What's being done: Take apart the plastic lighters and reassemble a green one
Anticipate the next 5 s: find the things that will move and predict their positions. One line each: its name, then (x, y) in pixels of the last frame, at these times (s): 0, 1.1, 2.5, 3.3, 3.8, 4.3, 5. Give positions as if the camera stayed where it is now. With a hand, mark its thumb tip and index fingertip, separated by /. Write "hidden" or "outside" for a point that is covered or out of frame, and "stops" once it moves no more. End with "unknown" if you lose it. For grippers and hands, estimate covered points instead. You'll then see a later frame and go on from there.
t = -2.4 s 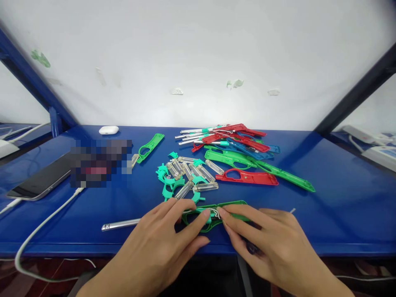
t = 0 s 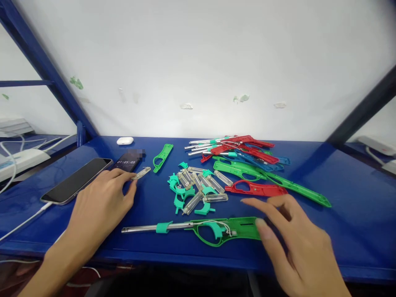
clear fuel tank: (142, 173) (252, 220) (267, 218) (260, 229) (254, 234) (253, 232) (270, 211)
left hand: (133, 180)/(133, 180) (150, 181)/(156, 170) (201, 212)/(191, 218) (239, 215)/(228, 231) (252, 229)/(232, 238) (245, 225)/(237, 240) (225, 216)/(222, 223)
right hand: (254, 223)/(244, 202) (260, 219)/(245, 206) (253, 215)/(243, 204) (249, 229)/(244, 227) (267, 236)/(251, 226) (264, 229)/(242, 225) (255, 213)/(249, 202)

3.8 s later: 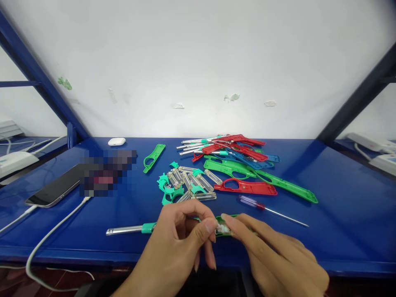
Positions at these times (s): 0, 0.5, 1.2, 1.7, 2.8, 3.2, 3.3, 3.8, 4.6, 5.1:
clear fuel tank: (230, 230) (230, 229) (245, 206) (244, 207) (240, 209) (240, 212) (238, 211) (226, 213) (221, 216) (222, 220)
left hand: (233, 225)/(215, 235) (226, 222)/(219, 237) (213, 214)/(210, 221) (193, 214)/(202, 222) (191, 216)/(206, 214) (192, 191)/(192, 193) (190, 191)/(192, 190) (198, 209)/(207, 209) (200, 212)/(205, 216) (198, 214)/(205, 218)
right hand: (252, 232)/(232, 222) (248, 226)/(226, 222) (240, 209)/(235, 199) (241, 205)/(234, 196) (236, 207)/(229, 201) (236, 208)/(228, 202) (236, 210)/(229, 203) (225, 213)/(214, 205) (225, 220)/(211, 209) (227, 226)/(209, 212)

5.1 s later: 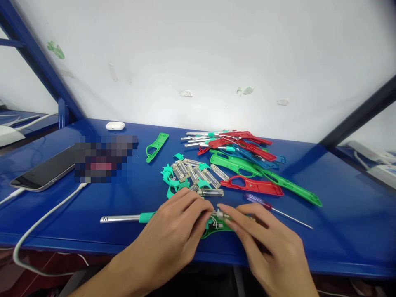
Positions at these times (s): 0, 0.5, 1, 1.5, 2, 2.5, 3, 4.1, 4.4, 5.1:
left hand: (209, 210)/(216, 215) (209, 210)/(215, 215) (209, 213)/(217, 217) (210, 215)/(218, 217) (210, 214)/(215, 218) (208, 215)/(216, 218) (210, 214)/(215, 215) (207, 215)/(213, 223) (198, 211)/(213, 202) (187, 220)/(202, 219)
right hand: (235, 223)/(218, 208) (236, 219)/(221, 206) (238, 223)/(220, 207) (238, 223)/(221, 207) (240, 223)/(221, 208) (239, 224)/(220, 210) (242, 223)/(223, 208) (238, 227)/(219, 213) (231, 222)/(220, 206) (236, 220)/(226, 216)

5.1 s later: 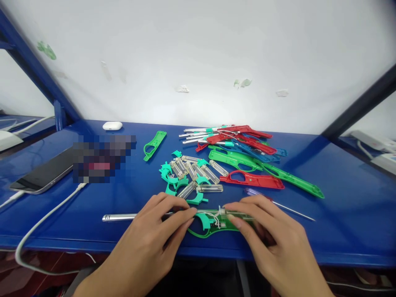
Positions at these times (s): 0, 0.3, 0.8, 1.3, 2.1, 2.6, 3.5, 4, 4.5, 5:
right hand: (235, 215)/(225, 211) (235, 215)/(225, 212) (236, 214)/(225, 214) (236, 214)/(221, 212) (232, 219)/(222, 218) (232, 221)/(220, 218) (241, 233)/(218, 220) (241, 244)/(218, 225) (244, 239)/(221, 224) (245, 238)/(221, 226)

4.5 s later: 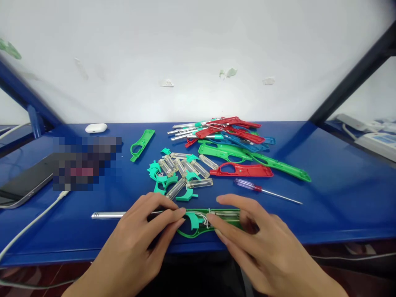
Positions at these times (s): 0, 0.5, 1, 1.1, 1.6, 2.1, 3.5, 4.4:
left hand: (175, 216)/(186, 219) (176, 216)/(185, 218) (177, 216)/(187, 217) (176, 216)/(186, 218) (180, 217)/(187, 217) (201, 222)/(195, 214) (176, 218)/(185, 220) (174, 219)/(185, 220)
right hand: (233, 231)/(210, 218) (233, 230)/(210, 220) (230, 215)/(210, 216) (229, 215)/(209, 218) (220, 211)/(209, 220) (245, 224)/(207, 218) (249, 212)/(214, 221) (244, 211)/(212, 219)

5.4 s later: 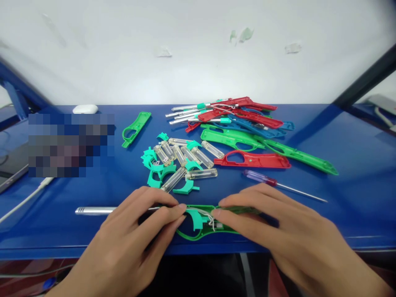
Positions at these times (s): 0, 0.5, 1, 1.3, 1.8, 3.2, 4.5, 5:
right hand: (256, 222)/(208, 222) (256, 220)/(214, 221) (250, 223)/(213, 222) (258, 220)/(212, 222) (259, 223)/(214, 220) (217, 211)/(216, 214) (235, 216)/(214, 211) (235, 218)/(211, 214)

